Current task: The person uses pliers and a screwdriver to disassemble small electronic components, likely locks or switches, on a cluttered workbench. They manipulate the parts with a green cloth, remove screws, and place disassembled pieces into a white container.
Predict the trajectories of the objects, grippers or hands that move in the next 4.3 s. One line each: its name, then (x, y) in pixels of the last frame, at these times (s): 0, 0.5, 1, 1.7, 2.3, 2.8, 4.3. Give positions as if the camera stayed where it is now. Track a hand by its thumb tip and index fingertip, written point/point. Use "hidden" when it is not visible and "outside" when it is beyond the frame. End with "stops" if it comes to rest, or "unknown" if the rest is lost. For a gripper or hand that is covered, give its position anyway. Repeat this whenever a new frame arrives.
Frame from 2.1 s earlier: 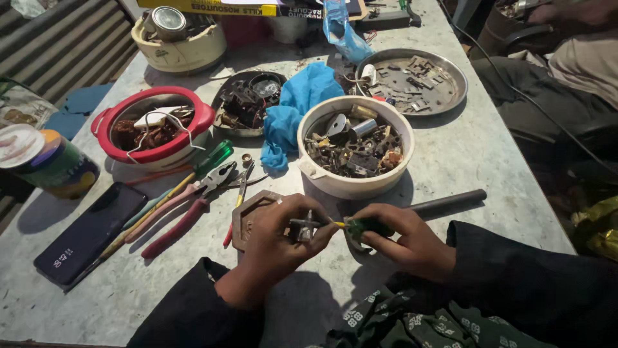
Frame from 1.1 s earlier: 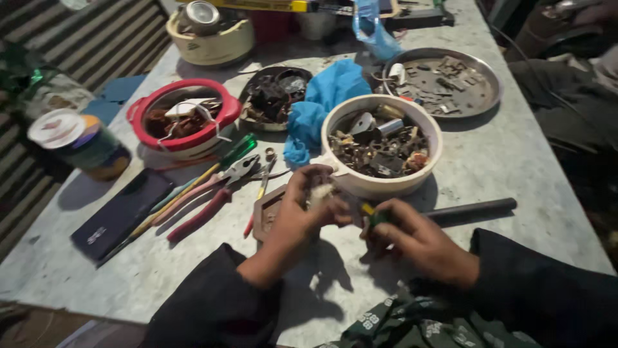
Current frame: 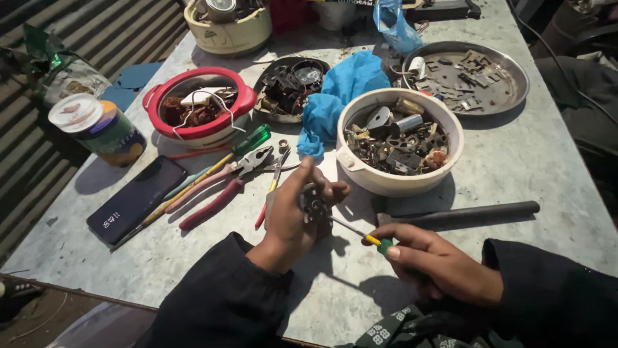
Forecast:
green and yellow screwdriver: (373, 240) (372, 246) (372, 251) (371, 261) (368, 260) (373, 245) (412, 164)
small metal and cream switch component: (313, 202) (316, 206) (322, 213) (327, 222) (329, 236) (317, 212) (394, 156)
green patterned cloth: (415, 331) (415, 331) (415, 331) (415, 331) (415, 331) (415, 331) outside
left hand: (302, 161)/(316, 180) (305, 167)/(321, 181) (318, 173)/(336, 191) (312, 185)/(329, 206) (315, 196)/(328, 219) (293, 176)/(310, 192) (358, 345)/(363, 295)
right hand: (395, 249)/(371, 236) (394, 254)/(374, 243) (393, 258)/(373, 248) (392, 272)/(369, 262) (386, 290)/(358, 247) (388, 264)/(371, 239) (403, 189)/(396, 146)

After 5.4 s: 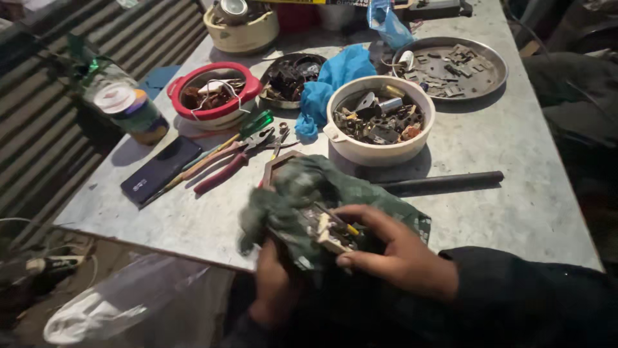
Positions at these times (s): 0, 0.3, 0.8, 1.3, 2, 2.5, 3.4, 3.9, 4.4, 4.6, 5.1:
green and yellow screwdriver: (352, 230) (357, 234) (355, 253) (351, 260) (354, 281) (352, 269) (369, 249) (348, 291) (351, 277) (361, 277) (353, 304)
small metal and cream switch component: (328, 232) (331, 240) (332, 268) (328, 265) (322, 271) (306, 267) (289, 269) (268, 276) (273, 275) (273, 267) (282, 275)
green patterned cloth: (323, 198) (340, 207) (351, 216) (343, 206) (347, 218) (348, 216) (355, 222) (356, 242) (346, 237) (349, 237) (355, 247)
left hand: (302, 242)/(299, 220) (311, 259)/(322, 251) (332, 288)/(333, 265) (331, 290)/(329, 262) (322, 301)/(339, 289) (307, 273)/(335, 269) (270, 276)/(309, 239) (263, 283)/(298, 257) (263, 276)/(304, 227) (264, 266)/(303, 232) (282, 283)/(303, 255)
right hand: (343, 264)/(332, 216) (345, 267)/(344, 222) (352, 292)/(348, 245) (351, 288)/(341, 219) (343, 290)/(330, 230) (335, 290)/(322, 234) (349, 269)/(330, 254) (357, 310)/(327, 278) (367, 303)/(341, 269) (380, 310)/(353, 260) (374, 318)/(347, 305)

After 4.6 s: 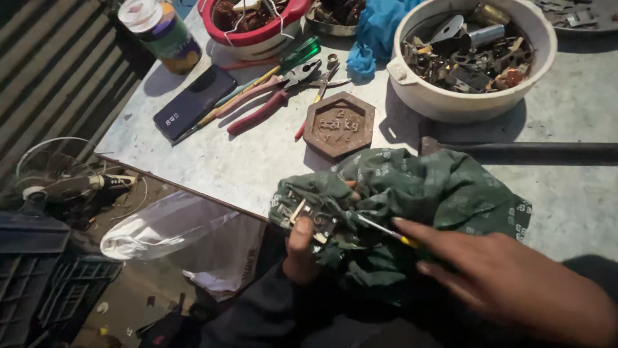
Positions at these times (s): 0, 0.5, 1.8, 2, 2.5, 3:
green and yellow screwdriver: (407, 241) (395, 269) (420, 274) (416, 270) (415, 260) (418, 265)
small metal and cream switch component: (311, 218) (319, 227) (348, 231) (347, 224) (340, 221) (346, 221)
green patterned cloth: (406, 201) (407, 211) (413, 212) (414, 211) (410, 205) (413, 208)
left hand: (302, 218)/(346, 184) (319, 235)/(342, 207) (357, 241)/(362, 215) (354, 232)/(362, 211) (343, 226)/(358, 203) (349, 226)/(365, 211)
right hand: (424, 279)/(398, 221) (419, 289)/(387, 267) (439, 293)/(412, 270) (446, 297)/(418, 270) (440, 265)/(413, 262) (436, 282)/(409, 268)

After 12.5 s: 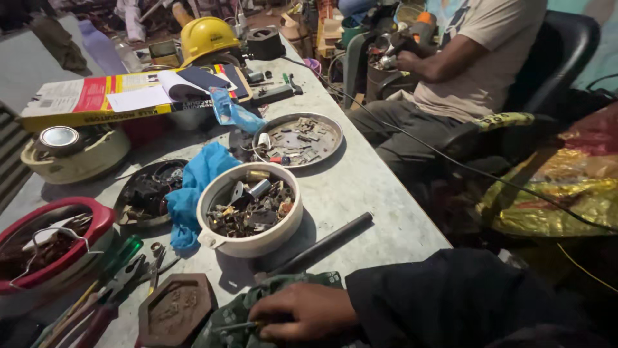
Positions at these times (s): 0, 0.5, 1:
green and yellow screwdriver: (259, 323) (253, 335) (256, 328)

